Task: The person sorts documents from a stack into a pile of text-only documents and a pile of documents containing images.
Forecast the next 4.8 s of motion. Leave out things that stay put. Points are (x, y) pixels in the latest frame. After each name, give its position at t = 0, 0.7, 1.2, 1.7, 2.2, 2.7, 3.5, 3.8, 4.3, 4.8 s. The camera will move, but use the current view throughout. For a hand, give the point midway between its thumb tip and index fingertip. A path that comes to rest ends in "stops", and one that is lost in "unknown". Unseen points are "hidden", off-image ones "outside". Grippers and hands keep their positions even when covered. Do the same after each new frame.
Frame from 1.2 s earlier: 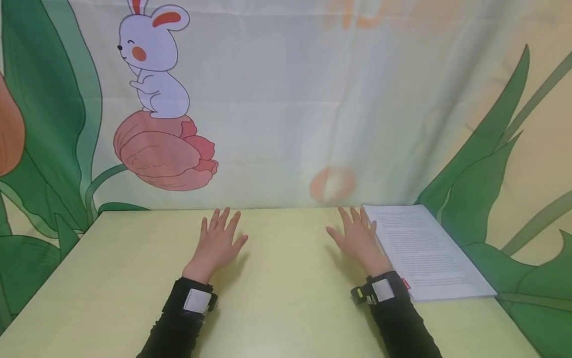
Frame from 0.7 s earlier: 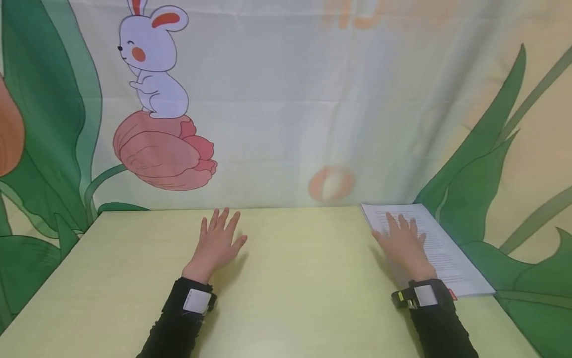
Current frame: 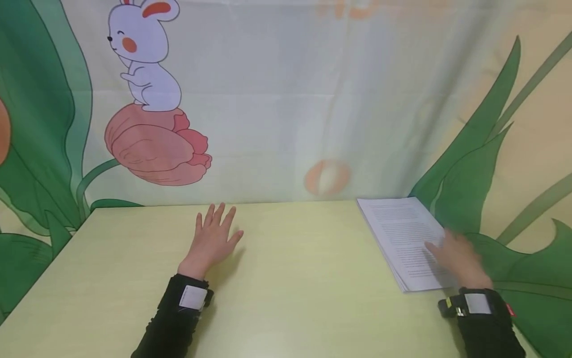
full-page text document: (415, 242) (415, 242) (414, 238) (411, 237) (410, 226) (375, 210) (284, 211) (266, 216) (233, 231) (215, 248)
right hand: (428, 233) (446, 253) (448, 253) (455, 246) (457, 243) (420, 229) (329, 224) (312, 229) (277, 242) (255, 258)

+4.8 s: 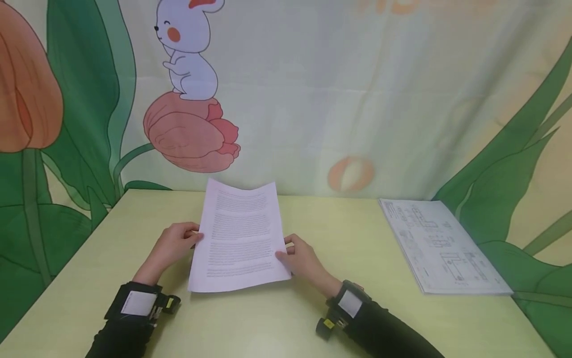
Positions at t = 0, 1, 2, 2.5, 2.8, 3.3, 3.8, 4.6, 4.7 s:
right hand: (278, 248) (274, 262) (315, 236) (416, 225) (457, 256) (464, 264) (465, 262) (475, 256) (474, 256)

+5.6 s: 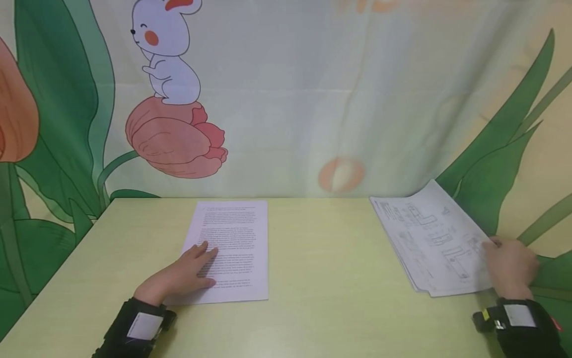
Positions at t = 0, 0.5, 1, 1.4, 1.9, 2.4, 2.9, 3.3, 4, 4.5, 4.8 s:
technical drawing document: (437, 240) (442, 227) (433, 222) (412, 213) (376, 207) (352, 203) (321, 212) (311, 219) (306, 243) stops
right hand: (480, 241) (491, 238) (485, 241) (464, 231) (427, 220) (402, 211) (368, 218) (354, 225) (342, 248) (346, 257) (348, 259)

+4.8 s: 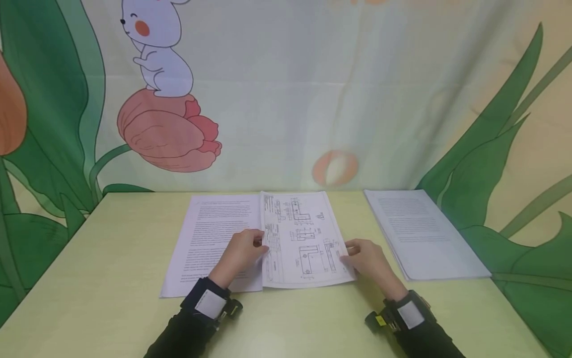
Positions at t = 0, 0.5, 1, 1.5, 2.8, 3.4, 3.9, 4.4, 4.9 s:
left hand: (266, 239) (271, 246) (272, 253) (278, 259) unknown
right hand: (342, 250) (345, 253) (345, 254) (358, 240) (459, 260) (457, 257) (456, 259) (458, 260) (466, 258)

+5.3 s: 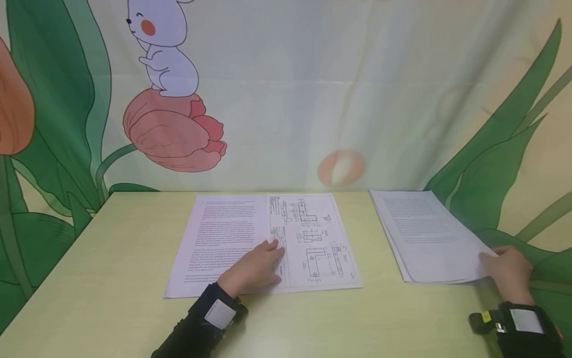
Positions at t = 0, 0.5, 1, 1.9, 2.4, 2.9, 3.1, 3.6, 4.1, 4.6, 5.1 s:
half-page text document: (429, 236) (428, 235) (426, 234) (431, 225) (429, 217) (398, 202) (385, 195) (323, 192) (272, 200) (247, 195) (226, 207)

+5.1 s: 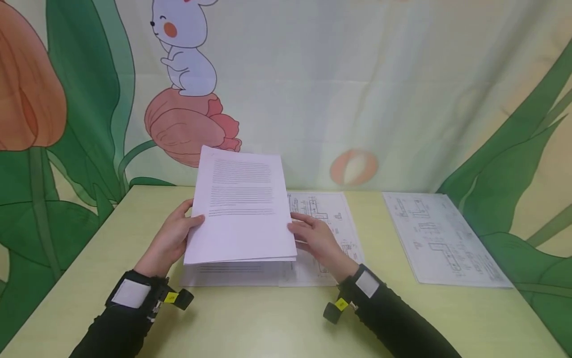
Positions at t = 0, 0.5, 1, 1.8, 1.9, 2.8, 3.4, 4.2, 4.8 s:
half-page text document: (240, 203) (235, 226) (234, 235) stops
left hand: (205, 205) (199, 221) (201, 225) (205, 232) (206, 235) (225, 242) (230, 248) stops
right hand: (288, 219) (278, 235) (275, 245) (276, 248) (277, 249) (280, 251) (367, 227) (484, 277) (479, 279)

